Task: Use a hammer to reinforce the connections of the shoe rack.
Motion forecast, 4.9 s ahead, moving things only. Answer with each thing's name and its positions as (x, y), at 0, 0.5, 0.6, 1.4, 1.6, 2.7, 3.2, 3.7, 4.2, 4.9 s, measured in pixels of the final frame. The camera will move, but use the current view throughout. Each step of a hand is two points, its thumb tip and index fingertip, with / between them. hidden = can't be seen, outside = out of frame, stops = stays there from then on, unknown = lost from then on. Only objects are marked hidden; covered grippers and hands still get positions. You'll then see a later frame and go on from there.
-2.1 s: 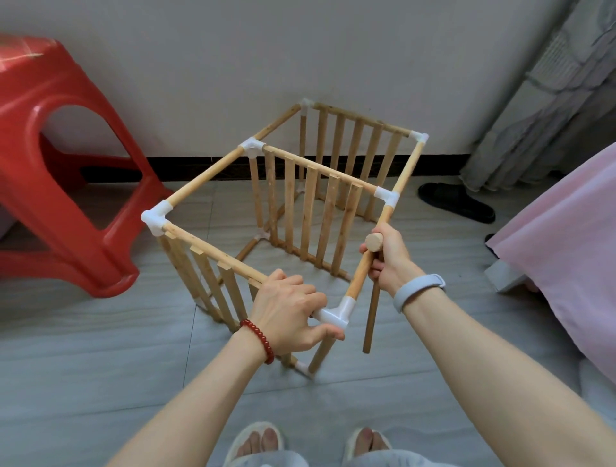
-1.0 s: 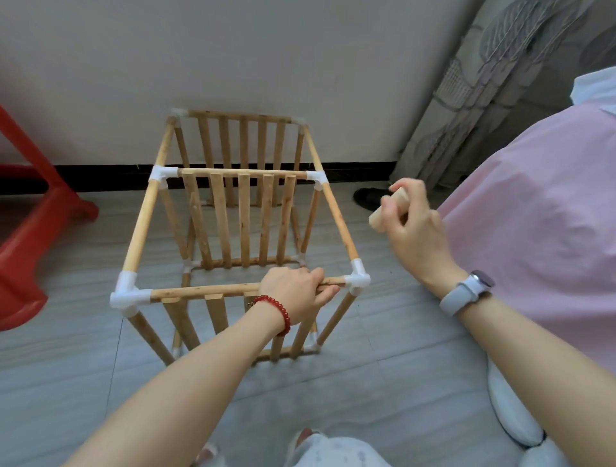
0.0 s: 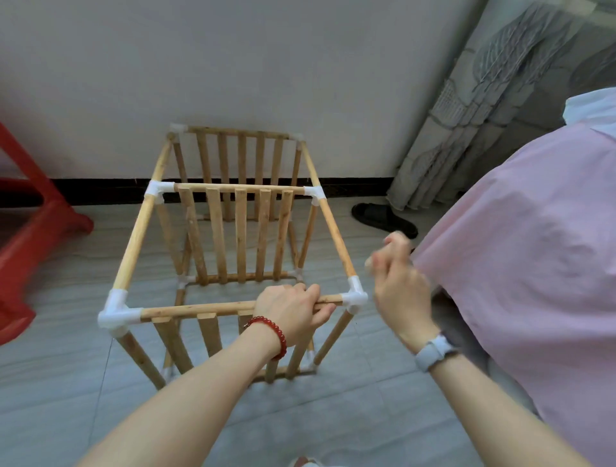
wooden slatted shoe rack with white connectors: (241, 236) (232, 240) (225, 240) (252, 253) (261, 256) (275, 259) stops
small wooden mallet: (387, 258) (302, 293) (281, 296) (402, 274) (405, 292) (432, 291) (439, 295) (472, 255) (431, 307) (413, 298)
left hand: (333, 299)/(308, 301) (183, 320)/(179, 297) (152, 319)/(142, 318) (383, 314)/(366, 313) (359, 322)/(347, 310) (373, 314)/(356, 311) (373, 312)/(357, 308) (374, 314)/(358, 309) (374, 315)/(357, 309) (333, 308)/(339, 293)
right hand: (380, 247)/(389, 234) (286, 295)/(290, 268) (265, 301)/(273, 284) (404, 288)/(403, 273) (409, 310)/(404, 279) (444, 319)/(433, 316) (429, 299)/(454, 254) (465, 242)/(479, 238) (409, 301)/(418, 296) (395, 289)/(406, 284)

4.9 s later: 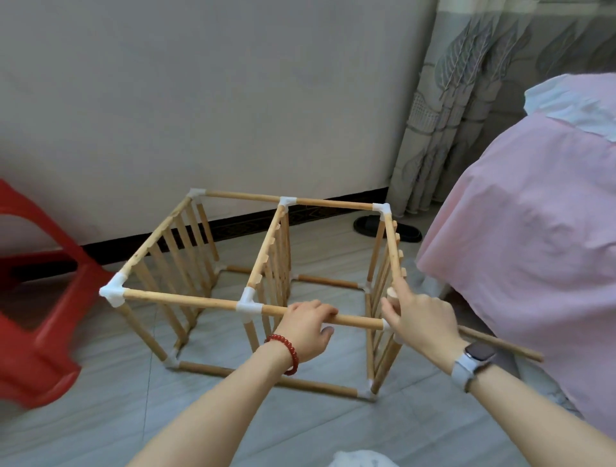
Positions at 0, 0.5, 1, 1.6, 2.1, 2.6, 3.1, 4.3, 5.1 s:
wooden slatted shoe rack with white connectors: (271, 284) (265, 288) (258, 306) (247, 323) (250, 327) (251, 333) (252, 321) (217, 311) (202, 316)
small wooden mallet: (402, 300) (367, 316) (396, 239) (330, 249) (255, 235) (244, 225) (237, 208) (188, 226) (51, 188)
left hand: (333, 322)/(338, 307) (228, 305)/(231, 300) (229, 224)/(236, 220) (226, 247)/(231, 245) (221, 246)/(224, 244) (216, 248)/(220, 247) (219, 257)/(217, 258) (131, 256)/(114, 237) (98, 278)/(97, 291)
right hand: (384, 295)/(394, 289) (310, 311)/(310, 306) (325, 224)/(329, 220) (280, 236)/(286, 228) (236, 219)/(249, 216) (230, 221)/(239, 214) (224, 201)/(236, 193) (173, 220)/(184, 218) (31, 191)/(51, 185)

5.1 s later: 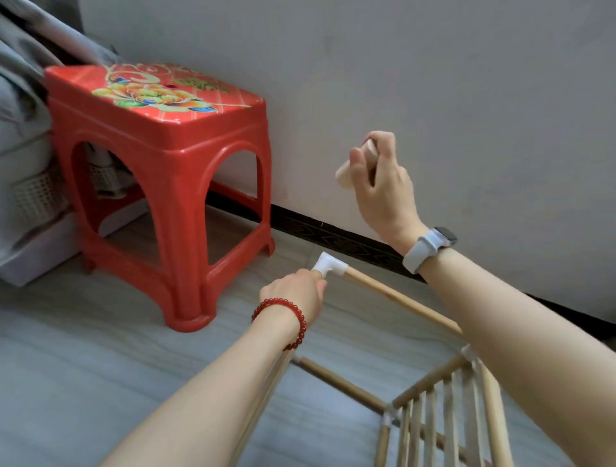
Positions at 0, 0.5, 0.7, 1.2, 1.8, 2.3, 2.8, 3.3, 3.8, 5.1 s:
wooden slatted shoe rack with white connectors: (428, 414) (429, 408) (423, 410) outside outside outside outside (450, 466) (451, 459) (444, 448)
small wooden mallet: (361, 164) (340, 225) (333, 242) (382, 291) (380, 359) (425, 388) (377, 351) (346, 244) (356, 264) (359, 182)
left hand: (320, 272)/(304, 281) (320, 271)/(305, 281) (320, 272)/(304, 282) (357, 261)/(366, 270) (362, 328)/(364, 337) (376, 315)/(375, 357) (343, 283)/(349, 326) (310, 295)/(297, 296) (306, 290)/(300, 289) (308, 307)/(308, 276)
right hand: (349, 159)/(357, 160) (328, 208)/(339, 204) (319, 239)/(328, 234) (387, 245)/(366, 274) (407, 379)/(415, 383) (503, 431)/(512, 443) (419, 384)/(407, 379) (370, 280)/(363, 280) (381, 311)/(370, 305) (344, 179)/(365, 181)

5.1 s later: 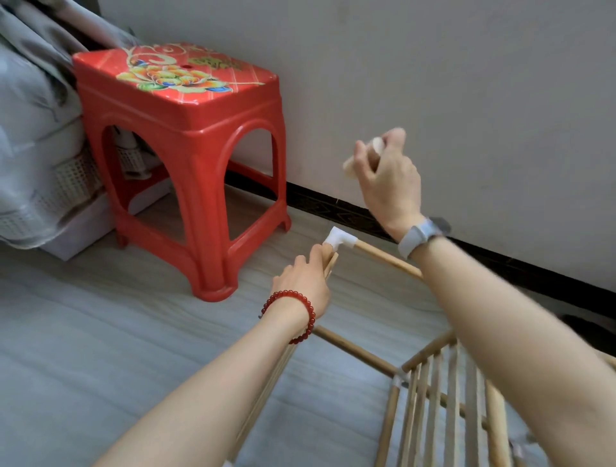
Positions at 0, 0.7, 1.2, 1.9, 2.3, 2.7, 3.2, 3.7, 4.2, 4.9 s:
wooden slatted shoe rack with white connectors: (443, 400) (442, 395) (450, 402) (449, 398) (441, 389) (434, 386) (452, 381) (450, 371) (454, 388) (454, 388)
small wooden mallet: (369, 156) (442, 242) (541, 265) (584, 287) (538, 263) outside outside outside outside (473, 248)
left hand: (321, 275)/(321, 247) (328, 269)/(319, 230) (437, 296)/(448, 265) (468, 298)/(456, 274) (446, 288)/(440, 278) (481, 301)/(477, 286) outside outside (603, 357)/outside (360, 250)/(346, 215)
right hand: (354, 154)/(375, 156) (429, 231)/(445, 236) (530, 249)/(552, 256) (576, 265)/(589, 279) (529, 248)/(544, 258) (607, 294)/outside outside outside outside (457, 231)/(474, 240)

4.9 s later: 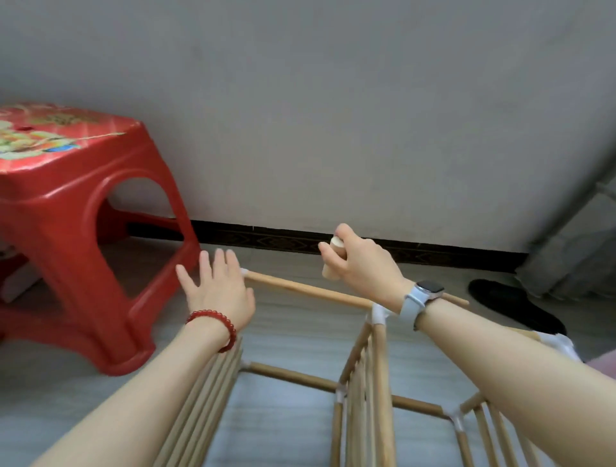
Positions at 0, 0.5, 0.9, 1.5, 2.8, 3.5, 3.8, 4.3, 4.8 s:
wooden slatted shoe rack with white connectors: (366, 395) (341, 390) (334, 389) outside outside outside outside outside (393, 460)
small wooden mallet: (337, 254) (219, 191) (219, 252) (229, 454) outside (345, 434) (360, 383) (271, 466) outside
left hand: (246, 281)/(227, 249) (216, 285)/(205, 296) (217, 289)/(204, 295) (175, 404)/(207, 418) outside outside/(247, 459) outside/(238, 451) outside/(236, 457) outside
right hand: (319, 242)/(337, 246) (201, 194)/(220, 197) (205, 246)/(224, 248) (177, 351)/(184, 368) outside outside/(412, 462) outside outside outside/(222, 418)

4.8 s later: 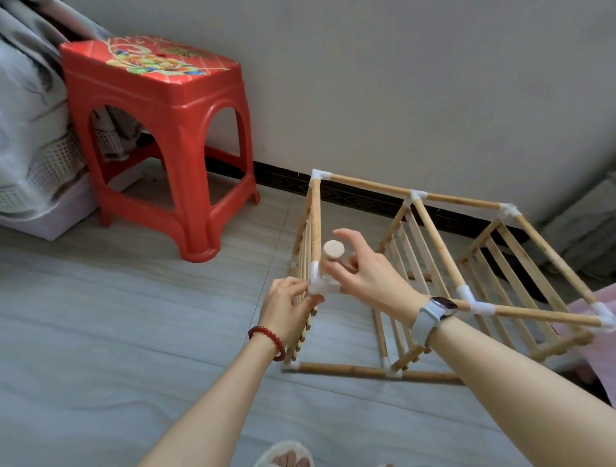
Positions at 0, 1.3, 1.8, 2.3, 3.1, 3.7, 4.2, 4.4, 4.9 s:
wooden slatted shoe rack with white connectors: (419, 279) (414, 271) (414, 274) (425, 285) (434, 279) (432, 278) (431, 278) (431, 279) (426, 277)
small wooden mallet: (334, 256) (325, 255) (322, 271) (439, 284) (536, 264) (557, 256) (497, 302) (512, 302) (603, 345)
left hand: (318, 292)/(321, 287) (317, 301)/(311, 307) (314, 298)/(312, 299) (345, 290)/(329, 254) (457, 302)/(445, 300) (457, 306)/(443, 301) (455, 308)/(444, 303) (456, 310)/(445, 305) (471, 310)/(485, 306)
right hand: (324, 259)/(329, 232) (302, 250)/(324, 245) (308, 259)/(326, 253) (424, 278)/(434, 282) (535, 246)/(538, 257) (558, 243)/(563, 249) (478, 296)/(488, 296) (503, 289)/(508, 294) (589, 334)/(593, 342)

